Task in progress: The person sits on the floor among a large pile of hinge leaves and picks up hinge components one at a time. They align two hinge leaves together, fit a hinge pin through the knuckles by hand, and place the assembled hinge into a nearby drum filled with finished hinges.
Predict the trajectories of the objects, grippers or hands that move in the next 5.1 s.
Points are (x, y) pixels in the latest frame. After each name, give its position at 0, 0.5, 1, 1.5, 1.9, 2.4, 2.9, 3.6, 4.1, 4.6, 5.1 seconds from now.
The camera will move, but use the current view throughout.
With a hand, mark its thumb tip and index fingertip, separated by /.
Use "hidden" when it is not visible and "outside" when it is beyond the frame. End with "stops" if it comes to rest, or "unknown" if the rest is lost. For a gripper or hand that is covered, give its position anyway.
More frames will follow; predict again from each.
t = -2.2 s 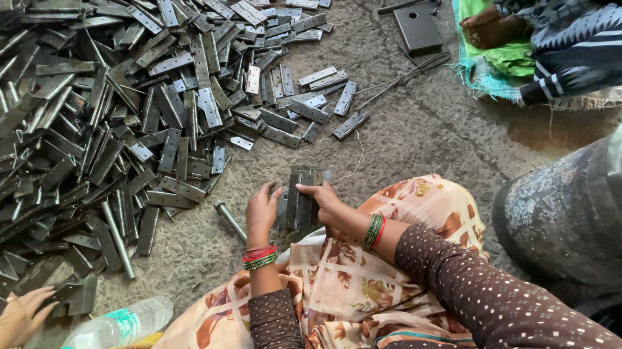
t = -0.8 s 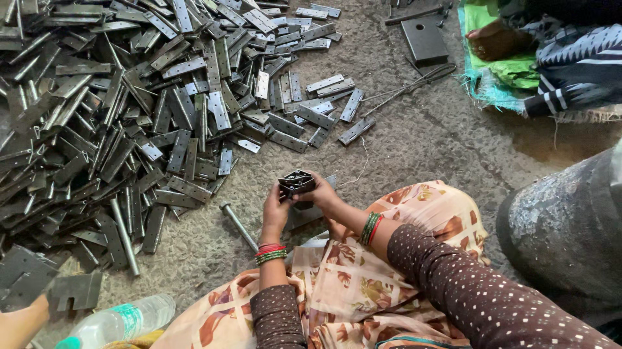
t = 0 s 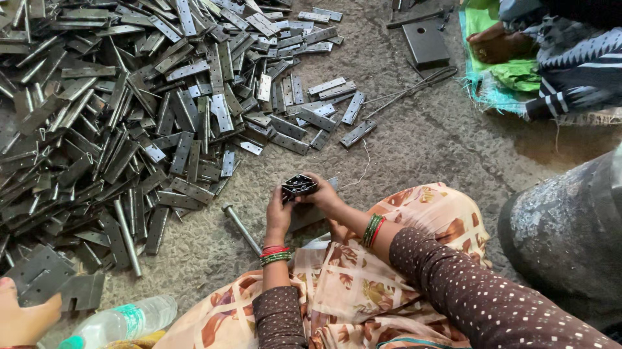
stack of dark metal hinges: (298, 188) (298, 189) (299, 190) (300, 188) (301, 188) (302, 188) (302, 188) (302, 189) (298, 190) (286, 191) (283, 193)
left hand: (295, 196)/(286, 180) (298, 198)/(291, 179) (297, 200)/(292, 183) (297, 199)/(293, 183) (298, 199)/(292, 182) (297, 200)/(293, 182) (298, 199)/(293, 185) (296, 200)/(293, 184) (295, 200)/(292, 186) (284, 204)/(284, 190) (283, 206)/(281, 192)
right hand: (297, 199)/(296, 174) (296, 201)/(297, 175) (295, 201)/(295, 179) (295, 201)/(296, 179) (297, 200)/(297, 179) (299, 201)/(299, 178) (301, 201)/(298, 179) (302, 201)/(300, 179) (298, 201)/(298, 179) (283, 203)/(286, 182) (284, 207)/(287, 185)

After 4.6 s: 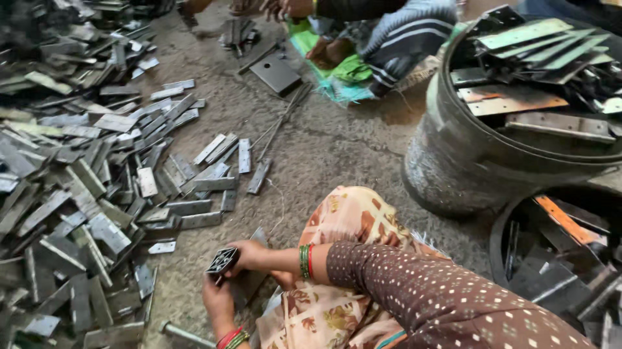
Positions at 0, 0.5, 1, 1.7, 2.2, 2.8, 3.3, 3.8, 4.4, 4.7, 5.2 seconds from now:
right hand: (224, 278)/(218, 255) (229, 280)/(221, 257) (230, 278)/(223, 254) (232, 276)/(225, 253) (233, 275)/(227, 253) (232, 275)/(226, 250) (233, 274)/(227, 250) stops

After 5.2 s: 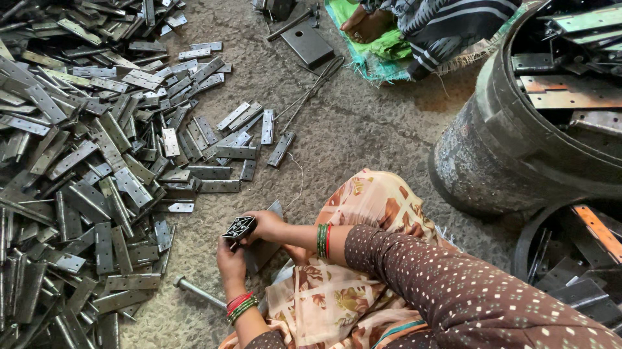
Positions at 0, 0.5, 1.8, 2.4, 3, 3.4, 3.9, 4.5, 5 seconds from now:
stack of dark metal hinges: (239, 230) (240, 229) (241, 222) (240, 225) (240, 223) (245, 218) (245, 216) (246, 217) (251, 213)
left hand: (242, 243)/(237, 230) (245, 238)/(237, 231) (246, 233)/(239, 219) (244, 239)/(238, 226) (244, 237)/(237, 223) (248, 231)/(243, 219) (249, 228)/(245, 216) stops
right hand: (245, 244)/(240, 221) (247, 243)/(241, 220) (242, 235)/(239, 213) (246, 239)/(240, 216) (244, 236)/(239, 216) (248, 231)/(243, 209) (250, 229)/(245, 209) stops

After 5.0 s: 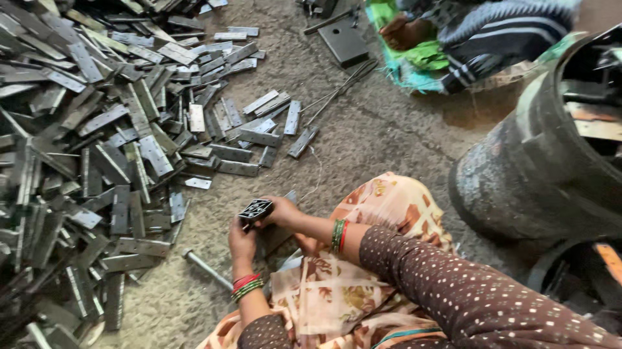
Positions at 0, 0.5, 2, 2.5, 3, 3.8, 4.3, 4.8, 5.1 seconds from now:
stack of dark metal hinges: (256, 212) (251, 215) (251, 215) (252, 215) (263, 186) stops
left hand: (254, 226)/(249, 212) (250, 231)/(248, 215) (251, 231)/(248, 215) (252, 228)/(248, 212) (261, 198)/(241, 180) stops
right hand: (256, 227)/(252, 204) (257, 229)/(253, 206) (257, 229)/(252, 206) (253, 229)/(249, 205) (262, 200)/(255, 185) stops

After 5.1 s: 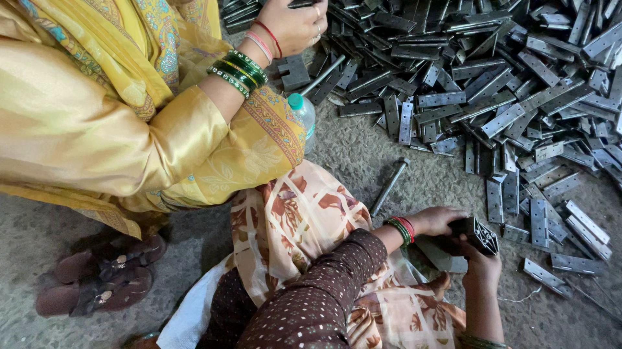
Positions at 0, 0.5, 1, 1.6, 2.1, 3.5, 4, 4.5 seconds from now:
stack of dark metal hinges: (476, 235) (475, 234) (474, 234) (439, 231) (440, 228) (456, 225) (484, 238) (484, 241)
left hand: (458, 234)/(479, 213) (456, 234)/(480, 212) (457, 233)/(478, 211) (439, 234)/(442, 220) (430, 229)/(442, 213) (430, 183)/(432, 187) outside (376, 328)/(412, 330)
right hand: (462, 239)/(474, 227) (461, 238)/(474, 227) (458, 237)/(471, 224) (426, 230)/(453, 225) (423, 228)/(448, 220) (475, 234)/(467, 228) (491, 260)/(479, 249) (507, 261)/(495, 251)

